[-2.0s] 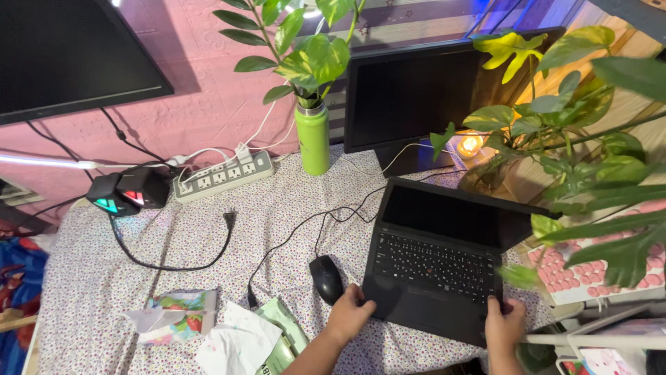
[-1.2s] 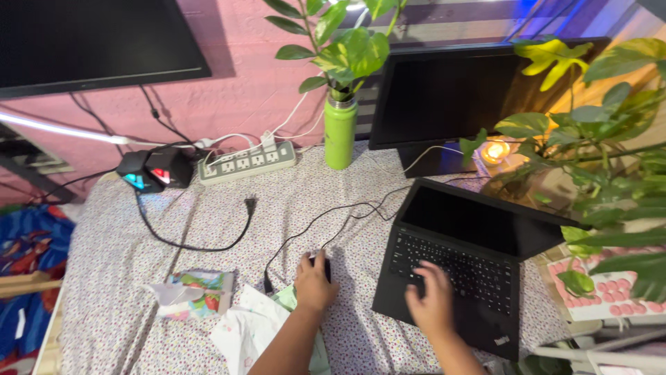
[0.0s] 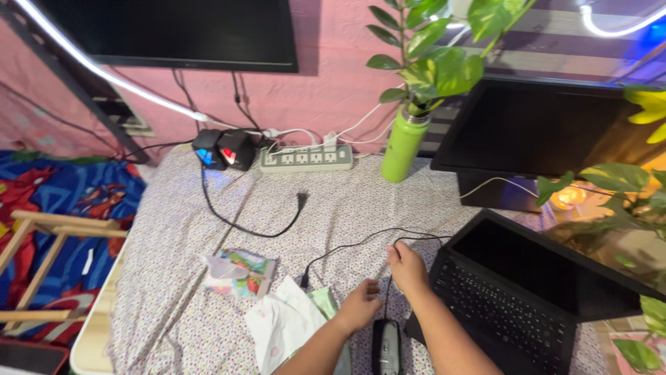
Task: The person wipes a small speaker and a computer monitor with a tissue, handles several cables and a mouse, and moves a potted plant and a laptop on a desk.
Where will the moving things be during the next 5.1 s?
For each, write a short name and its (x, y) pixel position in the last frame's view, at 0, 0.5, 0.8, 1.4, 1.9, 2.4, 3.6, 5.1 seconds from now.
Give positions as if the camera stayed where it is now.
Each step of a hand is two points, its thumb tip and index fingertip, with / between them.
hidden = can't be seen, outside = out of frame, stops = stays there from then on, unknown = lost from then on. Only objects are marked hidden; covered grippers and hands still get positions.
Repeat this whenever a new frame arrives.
black wired mouse: (386, 347) (383, 340) (379, 321) (399, 302) (391, 300) (382, 298) (346, 256) hidden
white tissue: (285, 325) (285, 325) (285, 325) (285, 325) (285, 325) (285, 325) (285, 325) (344, 246)
leafy plant in brown pot: (619, 214) (619, 214) (619, 214) (657, 208) (655, 200) (648, 198) (547, 217) (547, 217)
left hand: (381, 301)/(378, 282) (378, 273)/(380, 275) (394, 247)/(394, 251) (428, 245)/(427, 226) (424, 253)/(424, 253) (361, 196)/(360, 199) (319, 288)/(317, 279) (306, 302)/(306, 301)
right hand: (389, 249)/(393, 256) (407, 256)/(410, 249) (575, 241)/(576, 240) (616, 230)/(645, 222) (608, 220)/(625, 222) (592, 222)/(613, 219) (331, 288)/(334, 287) (342, 272)/(340, 242)

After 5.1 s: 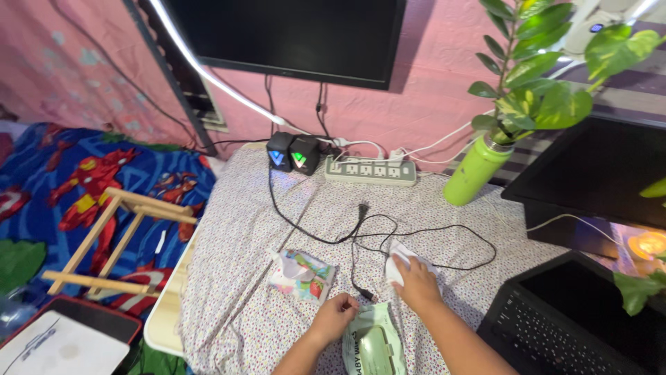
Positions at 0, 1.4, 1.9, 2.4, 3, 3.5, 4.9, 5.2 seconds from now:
black wired mouse: hidden (322, 341) (308, 347) outside outside outside outside outside
white tissue: (404, 262) (324, 312) (327, 307) (305, 339) (372, 304) (259, 333) (331, 286) (373, 275)
left hand: (356, 311)/(355, 310) (311, 319)/(325, 308) (296, 334)/(307, 319) outside/(301, 347) (181, 361)/(212, 338) (164, 370)/(193, 345) (112, 349)/(130, 357) (10, 362)/(45, 366)
right hand: (394, 286)/(394, 255) (326, 306)/(324, 282) (345, 284)/(329, 281) (319, 305)/(306, 309) (400, 265)/(385, 273) (287, 294)/(271, 302) (359, 247)/(347, 254) (400, 238)/(391, 243)

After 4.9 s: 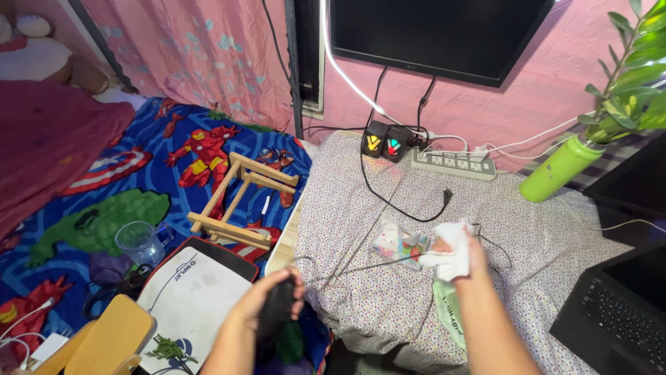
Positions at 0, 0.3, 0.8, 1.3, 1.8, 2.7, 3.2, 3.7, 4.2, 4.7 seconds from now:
black wired mouse: (276, 309) (220, 307) (356, 326) (299, 336) (251, 319) (343, 321) (346, 330) (263, 295) (363, 323) (375, 318)
white tissue: (450, 251) (488, 246) (398, 264) (431, 242) (450, 234) (422, 239) (425, 248) (471, 241) (409, 265) (398, 264)
left hand: (285, 272)/(295, 281) (216, 268)/(235, 277) (374, 290)/(383, 286) (319, 304)/(321, 302) (246, 270)/(260, 276) (354, 280)/(356, 283) (361, 298)/(362, 299) (249, 256)/(265, 261) (372, 276)/(374, 278) (367, 272)/(372, 273)
right hand: (464, 225)/(453, 230) (504, 221)/(495, 224) (408, 234)/(389, 240) (442, 210)/(432, 222) (461, 208)/(452, 217) (445, 205)/(428, 212) (439, 209)/(435, 227) (490, 209)/(483, 219) (426, 218)/(417, 238) (414, 223)/(406, 239)

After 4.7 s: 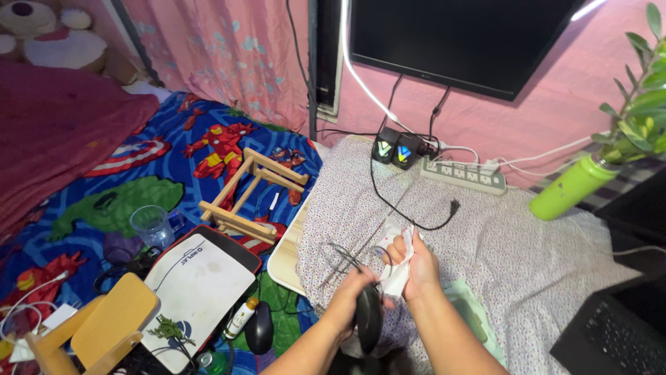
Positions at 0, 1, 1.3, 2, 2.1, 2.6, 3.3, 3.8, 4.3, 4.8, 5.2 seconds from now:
black wired mouse: (368, 318) outside outside outside (188, 370) (194, 349) (175, 354) hidden hidden hidden hidden
white tissue: (396, 267) (373, 262) (326, 282) (301, 306) (303, 307) (303, 308) (329, 285) (419, 235) (419, 244) (367, 218) (414, 197)
black power cable with plug: (398, 213) (398, 213) (398, 213) (398, 213) (398, 213) (398, 213) (398, 213) (398, 213) (398, 213) (331, 184) (324, 187)
left hand: (365, 271)/(370, 273) (304, 352)/(304, 350) outside (179, 337)/(172, 335) (190, 332)/(160, 332) (191, 326)/(163, 303) (328, 273)/(326, 261) (367, 244)/(367, 244) (360, 241)/(362, 244) (335, 211)/(336, 213) (353, 191)/(345, 174)
right hand: (416, 228)/(407, 243) (354, 237)/(353, 249) (305, 258)/(303, 275) (283, 281)/(279, 293) (285, 282)/(280, 295) (289, 285)/(284, 292) (325, 275)/(319, 261) (426, 222)/(426, 214) (418, 241)/(418, 232) (370, 208)/(368, 199) (417, 187)/(416, 178)

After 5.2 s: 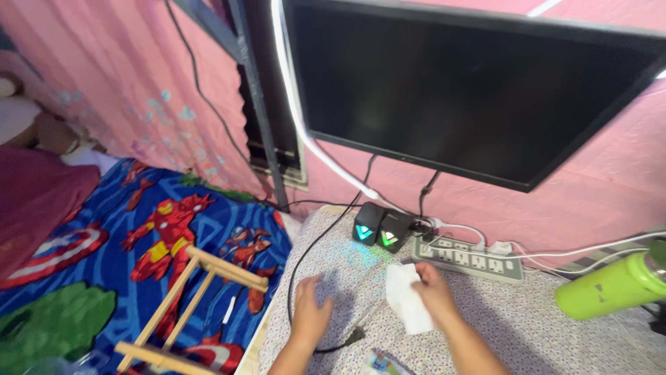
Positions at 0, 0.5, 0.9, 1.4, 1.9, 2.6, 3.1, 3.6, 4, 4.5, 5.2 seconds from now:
white tissue: (407, 297) (579, 24) (404, 8) (384, 10) (591, 72) (603, 76) (526, 165) (499, 192) (498, 203) (499, 181) (376, 140)
left hand: (329, 299)/(317, 276) (411, 117)/(402, 84) (375, 99)/(361, 68) (368, 86)/(359, 46) (452, 76)/(472, 15) (445, 76)/(470, 16) (446, 77)/(472, 16) (444, 80)/(472, 19) (442, 79)/(470, 19) (446, 78)/(473, 17) (309, 159)/(304, 145)
right hand: (409, 283)/(408, 270) (595, 46)/(586, 26) (408, 34)/(411, 4) (408, 36)/outside (603, 58)/(611, 25) (613, 76)/(655, 45) (536, 160)/(550, 151) (511, 187)/(516, 182) (510, 195)/(517, 189) (491, 191)/(496, 182) (370, 158)/(367, 144)

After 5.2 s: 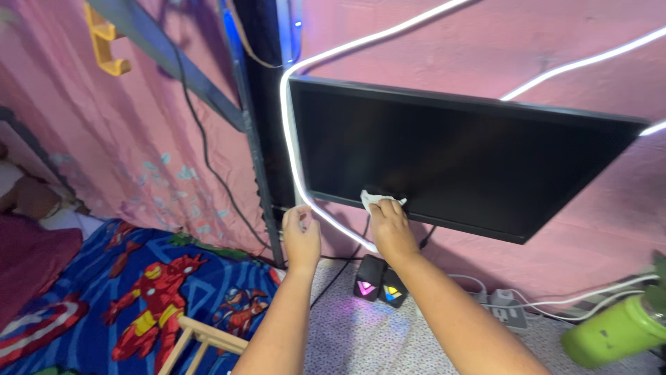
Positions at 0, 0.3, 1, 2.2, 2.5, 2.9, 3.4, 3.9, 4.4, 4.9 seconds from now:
white tissue: (379, 201) (334, 197) (449, 107) (319, 79) (308, 134) (336, 206) (394, 252) (365, 271) stops
left hand: (313, 221)/(308, 208) (308, 216)/(305, 203) (294, 140)/(284, 120) (278, 126)/(291, 118) (275, 129)/(289, 121) (275, 176)/(287, 172) (340, 275)/(347, 279) (354, 301)/(353, 282) stops
right hand: (374, 219)/(370, 205) (333, 217)/(326, 204) (452, 112)/(449, 99) (315, 126)/(299, 102) (317, 168)/(304, 149) (348, 230)/(335, 214) (403, 254)/(398, 245) (359, 290)/(366, 271) (354, 280)/(359, 257) (363, 286)/(353, 273)

